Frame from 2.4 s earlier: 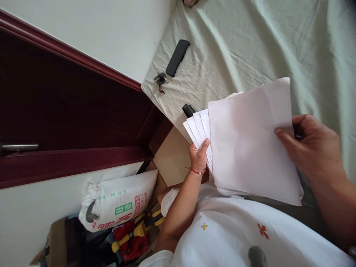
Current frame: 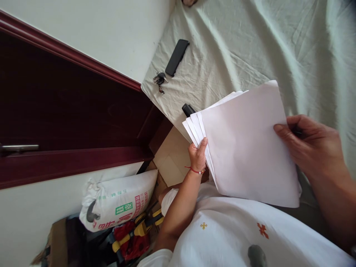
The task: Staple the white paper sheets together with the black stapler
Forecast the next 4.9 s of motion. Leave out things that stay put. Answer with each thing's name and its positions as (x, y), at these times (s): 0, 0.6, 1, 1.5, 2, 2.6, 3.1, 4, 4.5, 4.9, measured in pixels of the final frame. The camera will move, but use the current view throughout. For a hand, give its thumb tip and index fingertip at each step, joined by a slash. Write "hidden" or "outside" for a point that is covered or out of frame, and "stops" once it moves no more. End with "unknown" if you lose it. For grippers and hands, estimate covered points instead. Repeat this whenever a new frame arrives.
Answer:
stack of white paper sheets: (246, 145) (245, 146) (245, 146) (226, 145) (194, 108) (230, 103) (240, 115) (238, 113) (245, 134) (240, 122)
left hand: (206, 138)/(207, 134) (210, 139)/(208, 135) (212, 140)/(210, 136) (195, 140)/(191, 136) (173, 128)/(171, 122) (194, 135)/(193, 129) (180, 142)/(177, 135) (193, 145)/(190, 137) (199, 150)/(200, 141) (190, 146)/(194, 137)
right hand: (274, 127)/(274, 128) (276, 126)/(278, 125) (274, 127)/(277, 124) (274, 127)/(277, 123) (251, 174)/(237, 160) (269, 138)/(264, 129) (273, 137)/(278, 132) (272, 118)/(279, 109) (276, 128)/(260, 121) (258, 121)/(257, 106)

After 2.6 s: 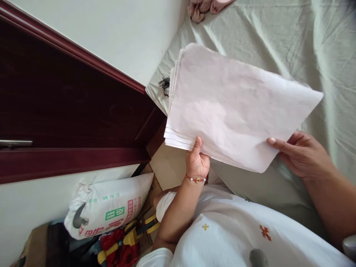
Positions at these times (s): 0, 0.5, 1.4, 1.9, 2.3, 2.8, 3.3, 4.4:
stack of white paper sheets: (234, 108) (243, 119) (241, 116) (247, 136) (242, 125) (234, 144) (257, 155) (259, 150)
left hand: (200, 135)/(198, 131) (185, 142)/(182, 136) (196, 145)/(194, 138) (203, 150)/(204, 142) (194, 146)/(197, 139) (194, 148)/(197, 144) unknown
right hand: (268, 140)/(264, 132) (272, 139)/(276, 135) (272, 121)/(277, 114) (275, 130)/(260, 124) (258, 124)/(257, 112) (280, 100)/(272, 96) (267, 130)/(261, 130) (259, 119)/(261, 123)

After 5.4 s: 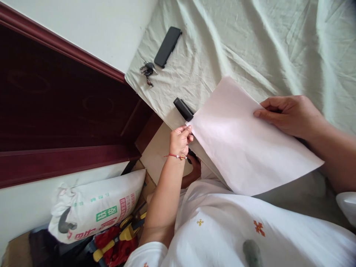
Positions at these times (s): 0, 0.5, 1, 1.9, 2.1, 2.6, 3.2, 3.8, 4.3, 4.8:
stack of white paper sheets: (250, 139) (250, 139) (249, 138) (250, 137) (250, 138) (252, 137) (252, 135) (251, 135) (252, 134) (250, 118)
left hand: (195, 125)/(191, 128) (195, 124)/(190, 128) (194, 125)/(189, 128) (197, 124)/(192, 128) (197, 124)/(192, 128) (195, 122)/(191, 127) (192, 117)/(188, 105) (186, 119)/(188, 107) (187, 122)/(191, 110) (185, 121)/(182, 107)
right hand: (254, 113)/(256, 115) (254, 113)/(255, 114) (254, 113)/(256, 115) (256, 113)/(257, 114) (256, 112)/(256, 113) (259, 110)/(259, 113) (259, 110)/(259, 112) (258, 109)/(259, 113) (257, 109)/(260, 113) (271, 98)/(270, 102)

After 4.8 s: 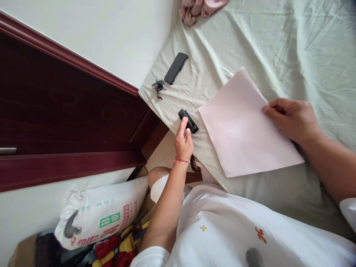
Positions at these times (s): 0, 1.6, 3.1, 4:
stack of white paper sheets: (247, 128) (242, 149) (245, 147) (245, 147)
left hand: (188, 129)/(187, 117) (201, 145)/(204, 150) (201, 147)/(202, 145) (205, 147)/(198, 147)
right hand: (263, 110)/(263, 113) (262, 137)/(277, 147) (266, 136)/(269, 139) (266, 136)/(268, 139)

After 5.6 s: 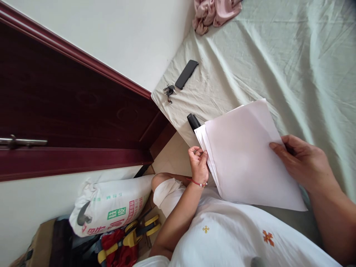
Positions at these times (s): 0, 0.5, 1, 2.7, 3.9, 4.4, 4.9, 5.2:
stack of white paper sheets: (248, 156) (247, 156) (246, 154) (244, 158) (243, 158) (243, 158) (244, 158) (235, 151)
left hand: (208, 150)/(198, 150) (207, 149)/(204, 147) (208, 149)/(206, 152) (205, 150)/(209, 152) (207, 151)/(209, 155) (212, 154)/(213, 152) (218, 155)/(219, 151) (209, 151)/(210, 148)
right hand: (271, 146)/(273, 149) (269, 146)/(271, 149) (271, 145)/(273, 148) (267, 146)/(266, 148) (270, 147)/(269, 141) (270, 148)/(269, 141) (269, 147)/(269, 141) (269, 145)/(263, 144)

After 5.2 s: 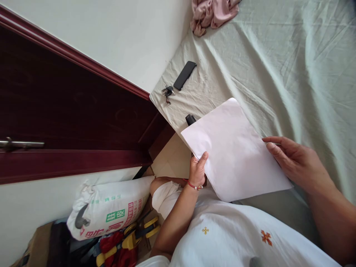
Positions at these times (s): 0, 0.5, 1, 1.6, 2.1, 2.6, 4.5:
stack of white paper sheets: (234, 152) (223, 134) (242, 124) (245, 168) (242, 172) (241, 166) (249, 141)
left hand: (207, 152)/(208, 149) (197, 143)/(197, 140) (200, 151)/(193, 146) (192, 166)/(195, 158) (189, 166)/(193, 158) (192, 168)/(200, 159) unknown
right hand: (266, 146)/(261, 144) (293, 152)/(264, 143) (276, 155)/(281, 141) (284, 177)/(266, 162) (279, 169)/(259, 156) (273, 172)/(257, 160) (263, 161)/(265, 156)

